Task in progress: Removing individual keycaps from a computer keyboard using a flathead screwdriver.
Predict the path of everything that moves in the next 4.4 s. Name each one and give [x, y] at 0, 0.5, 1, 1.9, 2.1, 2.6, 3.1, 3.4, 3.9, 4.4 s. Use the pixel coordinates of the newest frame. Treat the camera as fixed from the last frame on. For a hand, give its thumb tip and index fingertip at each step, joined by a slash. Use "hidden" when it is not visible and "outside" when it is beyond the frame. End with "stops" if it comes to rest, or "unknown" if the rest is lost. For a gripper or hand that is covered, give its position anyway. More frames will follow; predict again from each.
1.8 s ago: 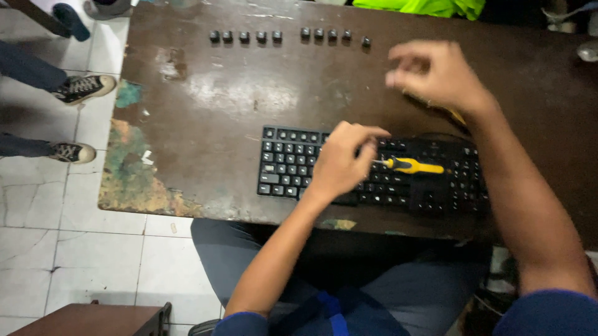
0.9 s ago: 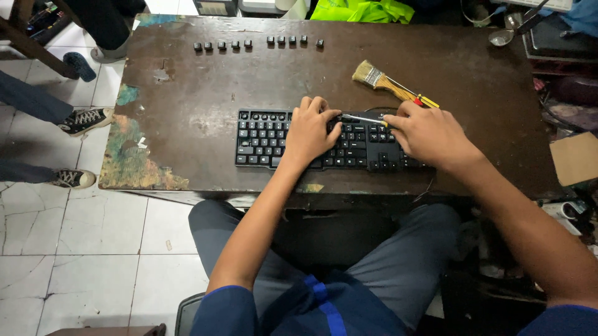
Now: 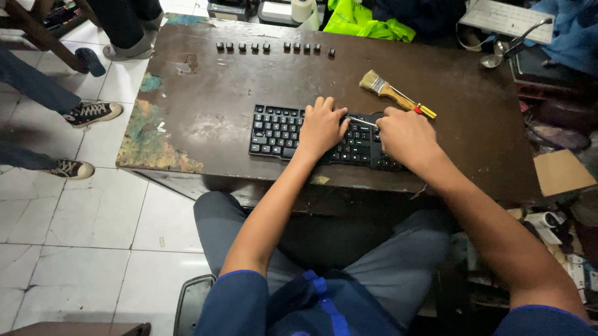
yellow and black flathead screwdriver: [377, 126] [373, 125] [354, 135] [353, 134] [353, 134] [354, 135] [355, 133] [356, 133] [358, 137] [405, 130]
black keycap: hidden [341, 110] [355, 117] [348, 116] [348, 116] [355, 68] [343, 57] stops
left hand: [347, 121]/[344, 113] [341, 109]/[340, 108] [349, 119]/[347, 117] [348, 123]/[348, 102] [346, 119]/[347, 99] [354, 129]/[351, 122] [354, 127]/[349, 128] [356, 128]/[350, 128] [323, 96]/[335, 92] [362, 126]/[357, 116]
right hand: [383, 130]/[389, 131] [378, 135]/[379, 127] [357, 127]/[356, 112] [353, 122]/[352, 118] [347, 123]/[347, 117] [353, 73]/[353, 67] [342, 61]/[342, 56] [341, 59]/[341, 52] [365, 146]/[364, 133] [414, 142]/[409, 125]

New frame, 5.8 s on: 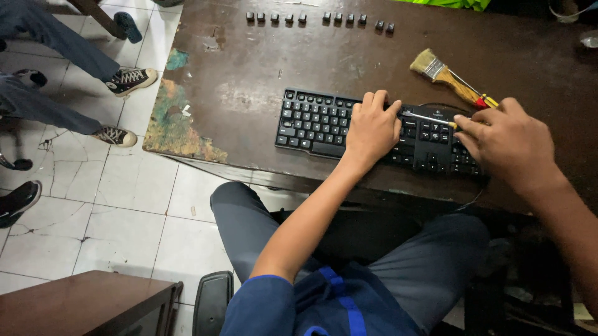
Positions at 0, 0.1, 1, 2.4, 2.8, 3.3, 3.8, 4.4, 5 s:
yellow and black flathead screwdriver: [452, 124] [450, 123] [438, 118] [455, 117] [404, 126] [404, 125] [403, 128] [409, 126] [407, 120]
black keycap: hidden hidden hidden hidden [395, 101] [407, 102] [405, 98] [418, 33] [405, 23]
left hand: [395, 119]/[397, 104] [395, 118]/[394, 110] [400, 106]/[396, 106] [396, 105]/[393, 102] [395, 108]/[391, 102] [401, 114]/[402, 115] [400, 110]/[398, 111] [407, 126]/[405, 121] [405, 125]/[405, 116]
right hand: [459, 137]/[460, 121] [457, 133]/[459, 120] [449, 124]/[452, 130] [458, 131]/[461, 111] [404, 130]/[410, 116] [403, 116]/[400, 106] [401, 112]/[399, 100] [409, 44]/[415, 35] [397, 35]/[404, 25]

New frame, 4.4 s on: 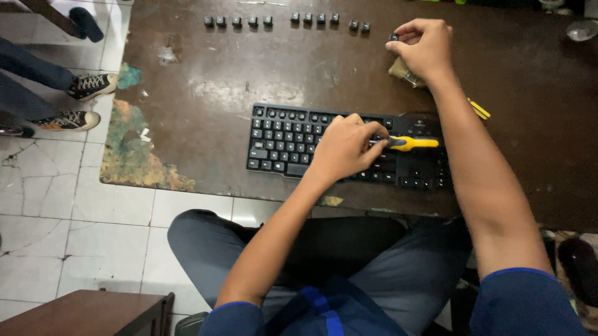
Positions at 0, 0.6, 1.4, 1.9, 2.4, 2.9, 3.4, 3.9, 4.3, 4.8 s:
yellow and black flathead screwdriver: [389, 142] [387, 135] [386, 142] [409, 126] [453, 133] [438, 132] [436, 121] [398, 145] stops
wooden-handled paintbrush: [420, 81] [420, 81] [465, 97] [499, 114] stops
thin yellow screwdriver: [472, 104] [472, 104] [451, 77] [499, 95] stops
black keycap: [394, 38] [381, 27] stops
black keycap: hidden hidden hidden hidden hidden [379, 121] [381, 116] [398, 133] [407, 133] [400, 125]
left hand: [387, 143]/[385, 137] [385, 141]/[384, 130] [339, 116]/[357, 114] [344, 112]/[358, 103] [359, 127]/[374, 106] [386, 126]/[386, 120] [394, 122]/[384, 118] [402, 137]/[397, 138] [400, 137]/[401, 131] [396, 133]/[398, 119]
right hand: [386, 45]/[393, 35] [374, 34]/[381, 22] [450, 94]/[457, 76] [427, 141]/[427, 123] [471, 146]/[471, 124] [448, 146]/[459, 135] [452, 136]/[457, 123] [400, 145]/[399, 134] [411, 130]/[414, 113] [406, 123]/[406, 114]

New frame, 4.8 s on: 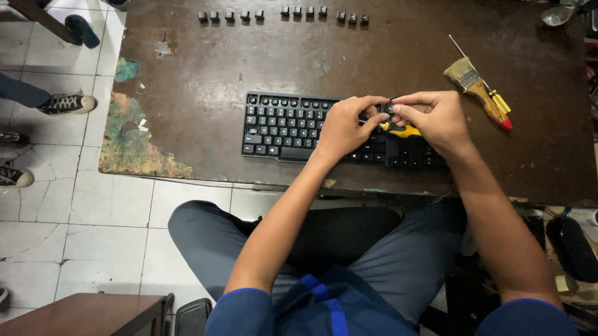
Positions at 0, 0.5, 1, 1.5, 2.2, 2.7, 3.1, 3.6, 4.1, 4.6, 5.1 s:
yellow and black flathead screwdriver: [385, 126] [385, 126] [387, 126] [388, 127] [388, 125] [386, 125] [391, 123] [392, 121] [383, 120] [290, 108] hidden
black keycap: [389, 108] [387, 112] [389, 26] [378, 22] stops
left hand: [385, 116]/[386, 102] [386, 118]/[385, 107] [390, 112]/[388, 110] [389, 112]/[389, 113] [389, 109]/[388, 111] [386, 108]/[387, 107] [365, 111]/[367, 97] [247, 125]/[250, 105] [252, 119]/[252, 108] stops
right hand: [395, 108]/[394, 99] [396, 119]/[391, 108] [392, 31]/[390, 23] [381, 27]/[378, 19] [381, 28]/[378, 18] [399, 91]/[397, 74] [398, 133]/[404, 118] [401, 133]/[407, 119] [393, 132]/[399, 117] [304, 115]/[305, 105] [225, 157]/[241, 152]

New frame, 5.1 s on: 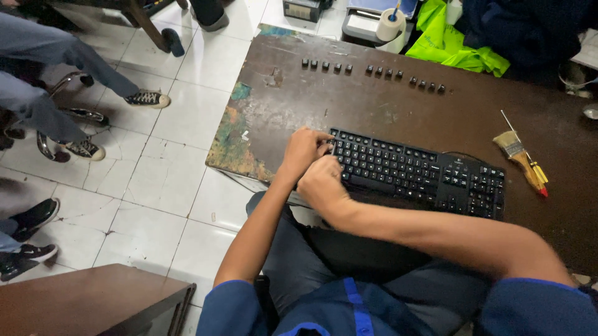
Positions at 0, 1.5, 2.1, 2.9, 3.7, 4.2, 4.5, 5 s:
yellow and black flathead screwdriver: hidden [387, 139] [387, 139] [386, 141] [389, 141] [391, 140] [407, 143] [405, 145]
black keycap: [331, 145] [304, 79] [305, 73] stops
left hand: [329, 146]/[331, 138] [303, 76]/[301, 69] [309, 75]/[298, 62] [316, 80]/[302, 65] [339, 147]/[339, 142] [314, 117]/[311, 115] [317, 112]/[313, 107] [319, 113]/[311, 109]
right hand: [316, 172]/[329, 171] [395, 149]/[397, 140] [395, 149]/[397, 140] [394, 152]/[396, 141] [354, 154]/[360, 153] [401, 147]/[402, 138] [413, 153]/[418, 144] [412, 155]/[417, 146]

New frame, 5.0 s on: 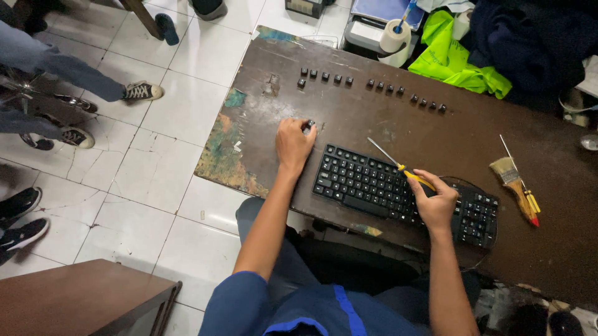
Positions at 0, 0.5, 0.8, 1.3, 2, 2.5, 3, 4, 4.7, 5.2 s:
yellow and black flathead screwdriver: [402, 168] [375, 150] [372, 149] [371, 150] [385, 170] [380, 166] [399, 167] [433, 168] [424, 171] [423, 171]
black keycap: [309, 124] [313, 90] stops
black keycap: hidden hidden hidden hidden hidden hidden hidden [341, 162] [322, 92] [322, 91]
left hand: [315, 127]/[307, 123] [317, 92]/[310, 89] [317, 89]/[309, 87] [318, 93]/[308, 87] [344, 167]/[344, 158] [341, 168]/[344, 162] [341, 169]/[343, 164] [347, 165]/[343, 158] [324, 98]/[323, 92] [324, 100]/[324, 89]
right hand: [408, 179]/[414, 171] [380, 161]/[385, 153] [378, 159]/[382, 151] [376, 161]/[381, 152] [393, 176]/[398, 168] [390, 172]/[391, 161] [352, 167]/[359, 171] [441, 174]/[448, 168] [429, 180]/[439, 173] [429, 180]/[438, 173]

